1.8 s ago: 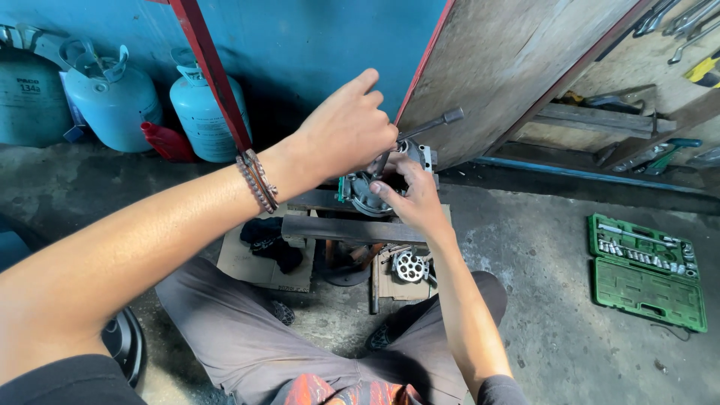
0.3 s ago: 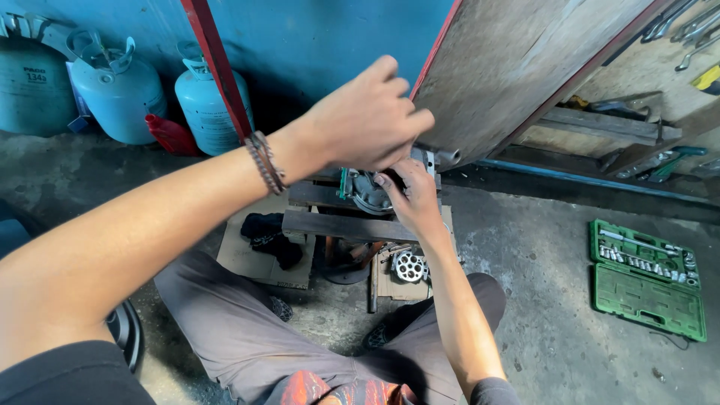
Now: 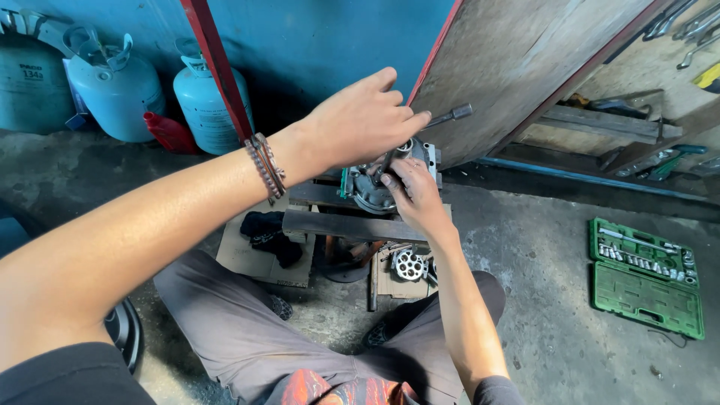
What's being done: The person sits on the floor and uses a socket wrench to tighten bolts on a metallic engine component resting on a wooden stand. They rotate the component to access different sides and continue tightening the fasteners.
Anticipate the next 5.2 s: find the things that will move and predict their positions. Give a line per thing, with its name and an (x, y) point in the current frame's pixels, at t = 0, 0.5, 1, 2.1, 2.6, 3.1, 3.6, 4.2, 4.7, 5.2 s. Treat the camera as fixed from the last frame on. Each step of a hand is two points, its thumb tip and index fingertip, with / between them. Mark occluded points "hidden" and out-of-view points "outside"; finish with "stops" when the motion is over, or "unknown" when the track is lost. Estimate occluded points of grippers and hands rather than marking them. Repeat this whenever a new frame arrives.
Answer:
Y-shaped metal socket wrench: (405, 129) (406, 133) (400, 136) (403, 126) (401, 140) (394, 125) (388, 125) (401, 127) stops
left hand: (405, 123)/(406, 119) (397, 157)/(394, 147) (380, 129)/(375, 127) (390, 139)/(392, 120) (395, 137)/(418, 152) (380, 146)/(393, 87) (367, 132)/(373, 129) (388, 138)/(372, 128) (369, 128)/(408, 129) (388, 135)/(371, 131)
right hand: (377, 173)/(379, 178) (377, 185)/(380, 166) (374, 185)/(372, 170) (370, 186)/(374, 162) (373, 174)/(377, 170) (366, 172)/(372, 171) (376, 170)/(371, 166) (367, 180)/(377, 161) (375, 177)/(371, 165) (368, 178)/(373, 164)

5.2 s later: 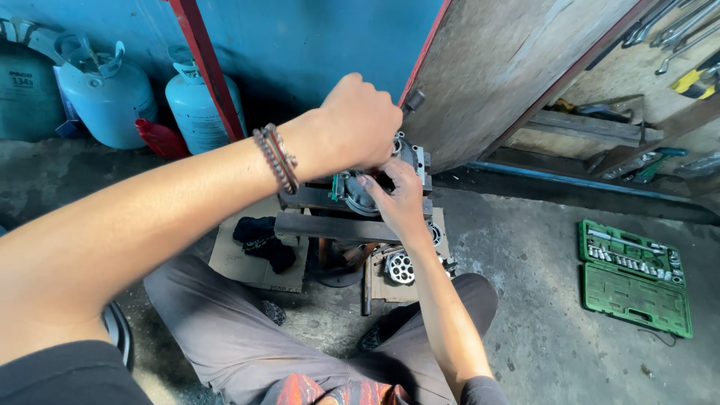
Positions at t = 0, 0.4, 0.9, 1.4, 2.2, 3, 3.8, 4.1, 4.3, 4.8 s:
left hand: (380, 139)/(364, 134) (384, 140)/(392, 124) (385, 145)/(387, 117) (386, 135)/(381, 136) (378, 141)/(388, 141) (399, 137)/(375, 125) (386, 143)/(367, 150) (378, 127)/(393, 85) (371, 138)/(404, 124) (380, 127)/(402, 68)
right hand: (361, 181)/(366, 167) (370, 174)/(364, 169) (365, 174)/(368, 169) (369, 175)/(361, 163) (370, 179)/(368, 168) (375, 182)/(382, 187) (367, 177)/(375, 177) (372, 180)/(369, 166) (372, 180)/(365, 169) (368, 181)/(369, 163)

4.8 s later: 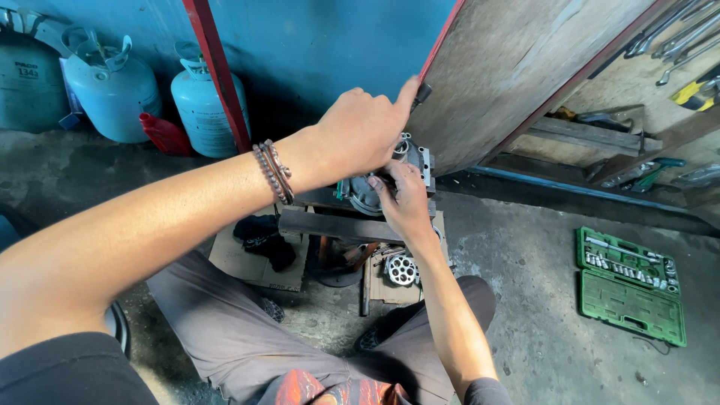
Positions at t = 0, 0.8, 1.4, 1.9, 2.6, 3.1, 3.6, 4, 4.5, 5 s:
Y-shaped metal socket wrench: (396, 135) (397, 139) (387, 129) (393, 144) (369, 128) (202, 159) (217, 218) (229, 231) (237, 232) (229, 234)
small metal bolt: hidden hidden hidden hidden (373, 175) (317, 207) (297, 168) (302, 141) (305, 147) (286, 135)
left hand: (387, 130)/(411, 72) (385, 141)/(376, 136) (375, 140)/(392, 134) (400, 147)/(388, 138) (374, 126)/(360, 117) (193, 150)/(215, 158) (207, 214)/(226, 217) (222, 227)/(238, 230) (230, 229)/(244, 232) (222, 231)/(238, 234)
right hand: (373, 182)/(374, 165) (370, 182)/(376, 166) (375, 181)/(369, 172) (366, 179)/(372, 172) (375, 173)/(369, 165) (313, 210)/(318, 202) (298, 172)/(295, 168) (300, 139)/(298, 135) (306, 139)/(304, 136) (281, 168)/(275, 141)

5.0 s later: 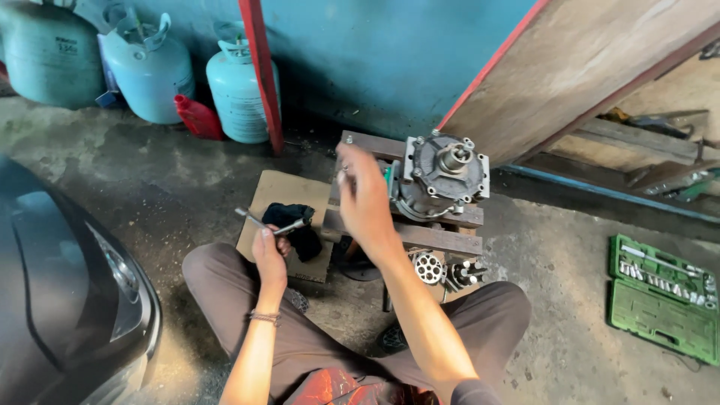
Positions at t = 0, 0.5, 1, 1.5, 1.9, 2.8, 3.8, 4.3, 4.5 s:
Y-shaped metal socket wrench: (271, 231) (379, 144) (447, 144) (438, 136) (432, 139) (440, 144) stops
left hand: (265, 228)/(279, 232) (387, 156)/(384, 140) (448, 150)/(456, 150) (440, 154)/(447, 147) (450, 153)/(440, 141) (460, 143)/(429, 151) (461, 137)/(434, 137) (453, 148)/(427, 135) (444, 127)/(416, 156)
right hand: (340, 173)/(337, 145) (398, 186)/(392, 165) (424, 179)/(431, 169) (420, 178)/(426, 175) (420, 180)/(435, 184) (419, 179)/(424, 179) (410, 185)/(425, 188) (414, 185)/(424, 180) (421, 185)/(430, 182)

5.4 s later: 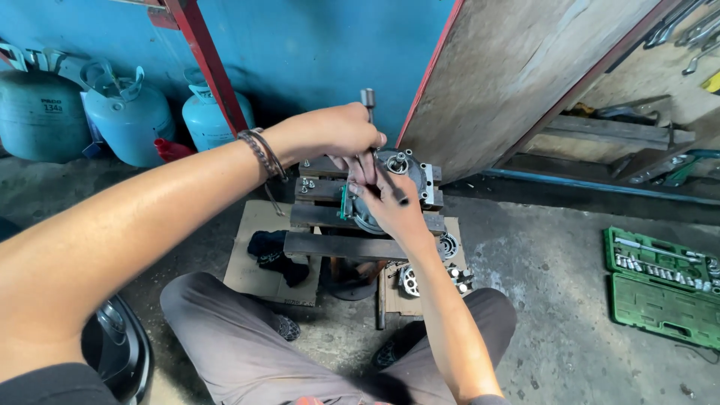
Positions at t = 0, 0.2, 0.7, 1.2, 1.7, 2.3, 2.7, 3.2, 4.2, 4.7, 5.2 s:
Y-shaped metal socket wrench: (374, 152) (362, 146) (361, 150) (363, 147) (361, 151) (367, 143) (372, 146) (373, 151) (371, 134) (378, 142) (369, 148)
left hand: (381, 143)/(369, 157) (366, 125)/(340, 146) (368, 143)/(364, 141) (367, 127)/(343, 152) (365, 152)/(340, 146) (382, 111)/(359, 116) (383, 148)/(342, 148) (381, 149)/(373, 135) (362, 134)/(388, 70) (392, 130)/(382, 112) (377, 150)/(412, 133)

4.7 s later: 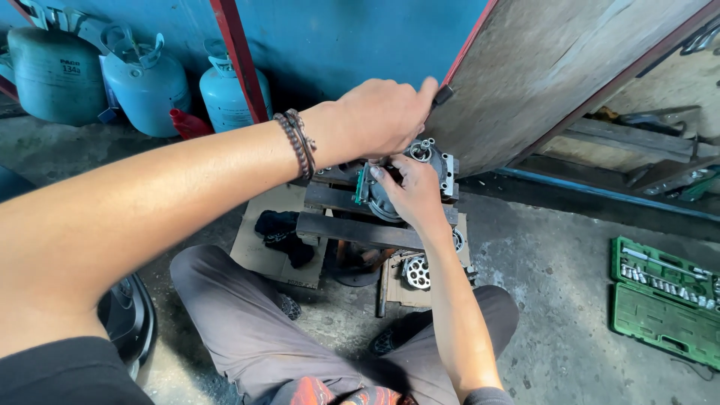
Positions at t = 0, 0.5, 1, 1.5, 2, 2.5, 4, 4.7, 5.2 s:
Y-shaped metal socket wrench: (405, 129) (397, 134) (390, 127) (403, 133) (393, 129) (397, 127) (401, 130) (392, 128) (384, 128)
left hand: (421, 117)/(414, 98) (407, 136)/(446, 121) (400, 130)/(380, 149) (393, 128)/(432, 119) (386, 125)/(374, 139) (392, 138)/(398, 134) (395, 130)/(379, 132) (379, 157)/(383, 135) (395, 137)/(372, 133)
right hand: (379, 173)/(377, 162) (377, 171)/(383, 161) (378, 172)/(379, 174) (379, 170)/(381, 162) (377, 176)/(377, 166) (370, 169)/(379, 170) (394, 160)/(385, 167) (381, 174)/(383, 172) (379, 172)/(377, 166)

